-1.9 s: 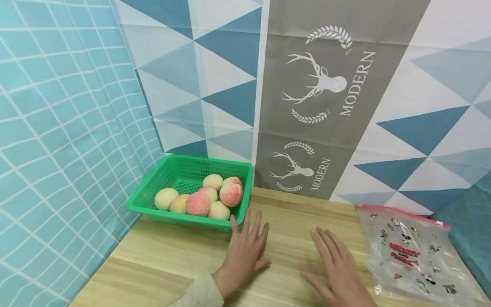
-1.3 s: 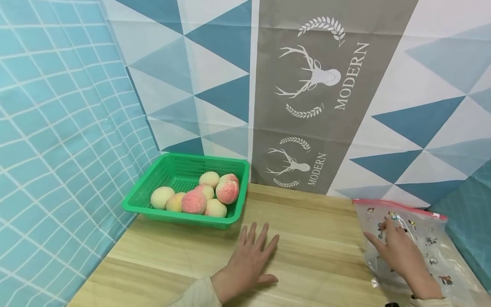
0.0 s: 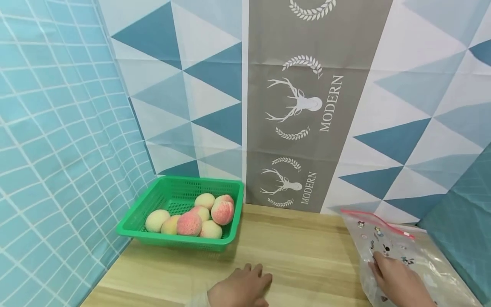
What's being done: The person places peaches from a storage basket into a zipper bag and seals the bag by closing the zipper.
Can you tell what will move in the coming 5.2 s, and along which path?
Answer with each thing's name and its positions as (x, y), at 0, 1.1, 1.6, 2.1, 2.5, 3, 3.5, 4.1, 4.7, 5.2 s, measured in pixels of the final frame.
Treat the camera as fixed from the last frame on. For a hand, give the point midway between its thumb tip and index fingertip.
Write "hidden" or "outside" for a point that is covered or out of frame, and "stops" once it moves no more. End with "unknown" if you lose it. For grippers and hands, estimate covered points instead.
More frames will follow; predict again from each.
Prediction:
clear cartoon-print zipper bag with red zipper: (387, 258) (349, 262) (340, 263) (331, 265) (329, 264) (326, 265) (326, 268) (327, 266) (334, 269) (344, 269)
left hand: (265, 296) (287, 232) (288, 229) (289, 234) (292, 237) (297, 241) (306, 239) (314, 253) (313, 266) (304, 263)
right hand: (369, 270) (353, 295) unknown

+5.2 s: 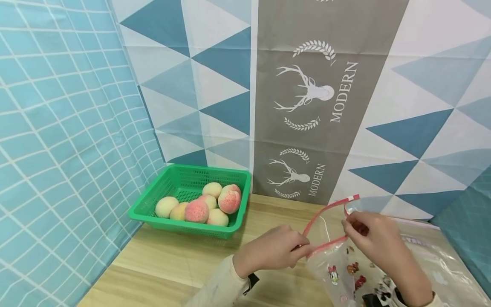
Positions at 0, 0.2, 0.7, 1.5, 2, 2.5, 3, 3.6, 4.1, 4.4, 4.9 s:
left hand: (309, 256) (318, 253) (293, 253) (295, 241) (291, 233) (271, 212) (248, 191) (235, 196) (228, 197) (227, 201) (229, 189)
right hand: (340, 229) (331, 238) (347, 226) (332, 227) stops

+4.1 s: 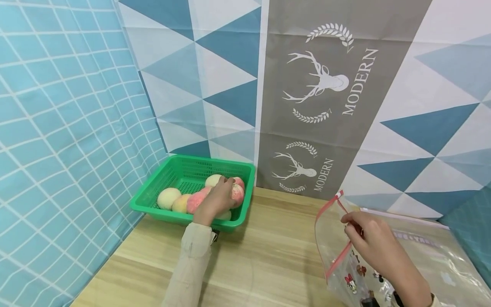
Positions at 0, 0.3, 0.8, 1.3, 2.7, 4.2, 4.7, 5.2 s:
pink and cream peach with dark stem spot: (234, 195) (233, 194) (237, 187) (247, 178) (272, 176) (307, 215) (304, 227) (303, 236)
left hand: (232, 191) (231, 196) (234, 183) (244, 177) (268, 176) (308, 217) (305, 230) (306, 240)
right hand: (342, 224) (341, 225) (342, 224) (340, 222) (336, 219) (332, 219) stops

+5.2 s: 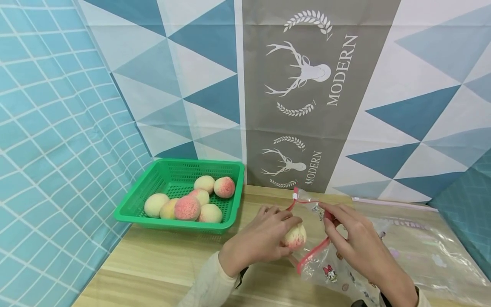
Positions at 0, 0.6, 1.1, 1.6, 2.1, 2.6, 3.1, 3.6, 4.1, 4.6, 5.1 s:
clear cartoon-print zipper bag with red zipper: (339, 253) (334, 250) (335, 249) (332, 236) (331, 209) (337, 218) (338, 228) (330, 230) (333, 234) (328, 238) (318, 243)
pink and cream peach with dark stem spot: (292, 235) (306, 244) (347, 270) (349, 259) (326, 227) (339, 239) (346, 253) (341, 252) (345, 258) (340, 260) (331, 266)
left hand: (296, 238) (284, 237) (284, 244) (293, 225) (295, 201) (302, 206) (303, 212) (283, 208) (229, 208) (150, 174) (165, 178)
right hand: (319, 214) (317, 216) (324, 214) (339, 206) (362, 197) (373, 199) (361, 197) (348, 197) (348, 199) (340, 203) (332, 205)

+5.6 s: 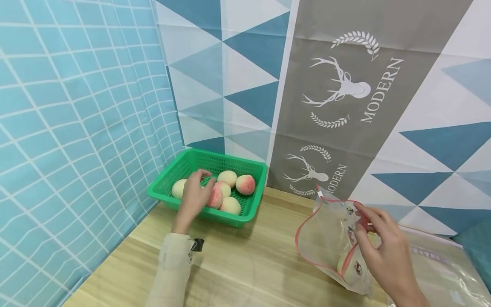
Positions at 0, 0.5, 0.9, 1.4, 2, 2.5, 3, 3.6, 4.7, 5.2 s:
clear cartoon-print zipper bag with red zipper: (339, 246) (339, 246) (341, 245) (342, 245) (342, 244) (341, 244) (340, 246) (337, 242) (358, 248) (356, 253)
pink and cream peach with dark stem spot: (351, 268) (350, 266) (352, 266) (353, 265) (353, 264) (353, 264) (352, 265) (355, 258) hidden hidden
speckled pink and cream peach: (213, 198) (213, 198) (215, 197) (220, 191) (224, 185) (234, 181) (248, 183) (279, 201) (327, 246) (323, 253)
left hand: (209, 178) (220, 191) (216, 195) (219, 187) (225, 183) (236, 181) (250, 185) (282, 207) (330, 257) (324, 263)
right hand: (356, 215) (358, 215) (360, 214) (361, 214) (360, 214) (358, 214) (351, 217) (344, 217) (361, 219) (359, 228)

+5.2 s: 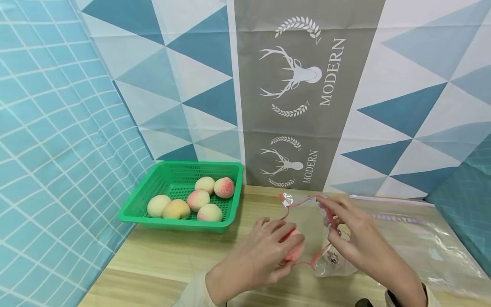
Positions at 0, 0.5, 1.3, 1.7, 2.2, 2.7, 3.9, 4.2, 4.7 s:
clear cartoon-print zipper bag with red zipper: (321, 240) (321, 241) (324, 240) (325, 240) (328, 240) (316, 234) (304, 234) stops
speckled pink and cream peach: (292, 245) (296, 254) (321, 244) (321, 245) (322, 247) (311, 242) (301, 240) stops
left hand: (293, 255) (299, 264) (299, 267) (302, 262) (288, 222) (257, 208) (211, 191) (210, 197) (209, 196)
right hand: (320, 214) (319, 216) (324, 214) (326, 211) (327, 210) (319, 207) (309, 207) stops

